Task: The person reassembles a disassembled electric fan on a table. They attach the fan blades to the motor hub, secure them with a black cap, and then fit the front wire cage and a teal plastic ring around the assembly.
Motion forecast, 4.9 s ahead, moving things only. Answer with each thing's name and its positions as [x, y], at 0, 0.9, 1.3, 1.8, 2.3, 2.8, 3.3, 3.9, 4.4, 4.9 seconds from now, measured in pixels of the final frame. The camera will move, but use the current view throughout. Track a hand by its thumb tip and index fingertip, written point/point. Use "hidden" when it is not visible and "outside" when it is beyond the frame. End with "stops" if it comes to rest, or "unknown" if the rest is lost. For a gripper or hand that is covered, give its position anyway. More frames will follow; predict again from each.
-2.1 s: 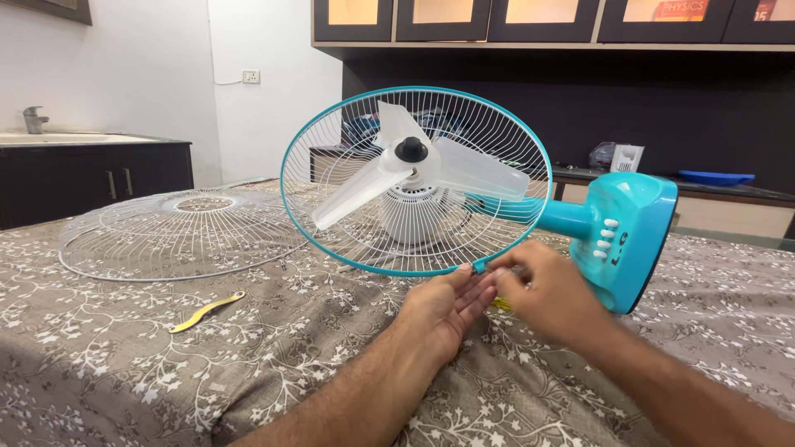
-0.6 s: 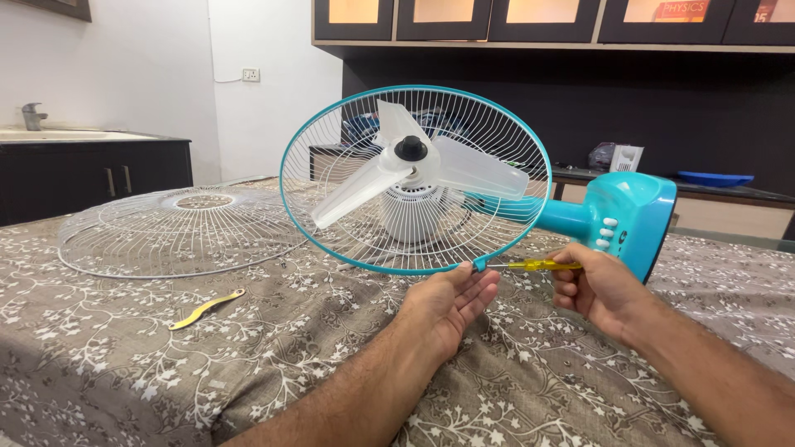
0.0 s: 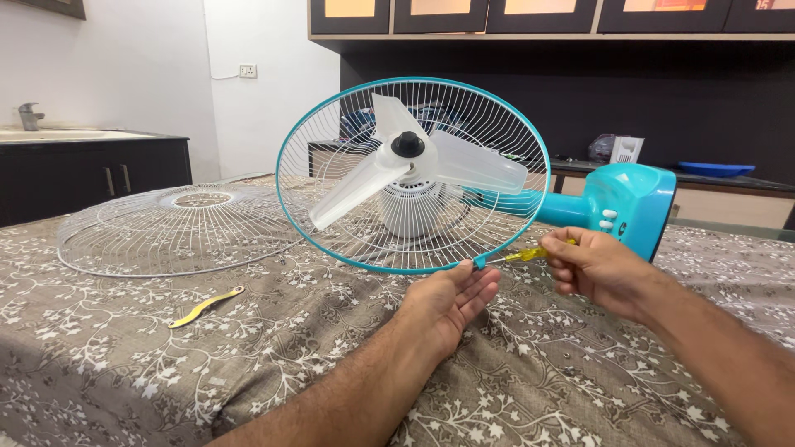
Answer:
yellow screwdriver: [530, 255] [529, 256] [532, 256] [532, 253] [536, 251] [532, 253] [569, 237] [543, 293] stops
right hand: [544, 239]/[548, 251] [540, 243]/[544, 258] [544, 237]/[548, 256] [544, 246]/[537, 251] [547, 233]/[560, 258] [544, 241]/[550, 258] [573, 234]/[577, 235] [568, 365]/[570, 357] [590, 356]/[586, 358] [505, 312]/[504, 316]

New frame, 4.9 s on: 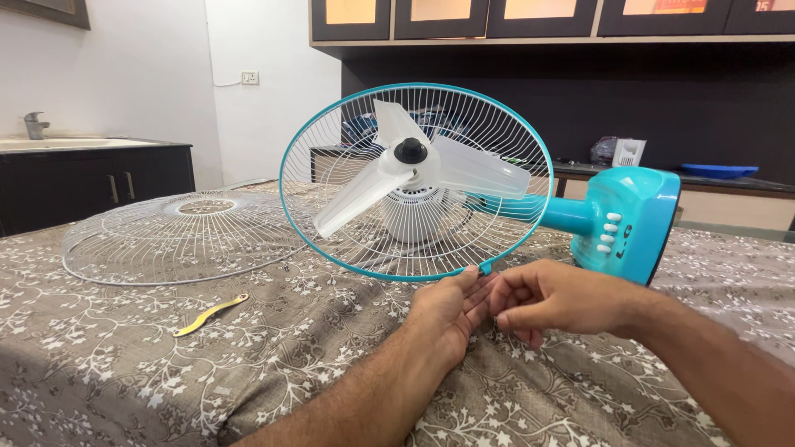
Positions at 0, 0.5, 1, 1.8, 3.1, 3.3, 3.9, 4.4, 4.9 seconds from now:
left hand: [469, 268]/[478, 274] [468, 267]/[479, 273] [473, 268]/[481, 273] [478, 340]/[474, 331] [456, 276]/[464, 284] [456, 278]/[466, 284] [456, 277]/[459, 280] [455, 278]/[461, 280] [456, 278]/[465, 278]
right hand: [505, 317]/[505, 321] [482, 281]/[497, 270] [473, 281]/[500, 271] [466, 280]/[495, 273] [464, 271]/[482, 275] [465, 270]/[483, 275] [465, 268]/[481, 274] [463, 269]/[479, 275] [469, 269]/[486, 275]

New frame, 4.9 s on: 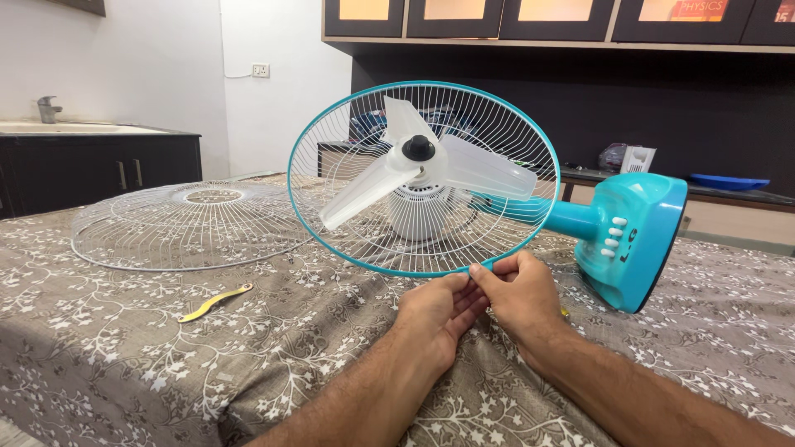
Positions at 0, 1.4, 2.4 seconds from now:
yellow screwdriver: [564, 313] hidden [515, 262]
left hand: [461, 276]/[470, 276] [465, 257]/[448, 270] [442, 271]/[420, 276]
right hand: [474, 267]/[490, 274] [484, 282]/[463, 266] [528, 251]/[528, 271]

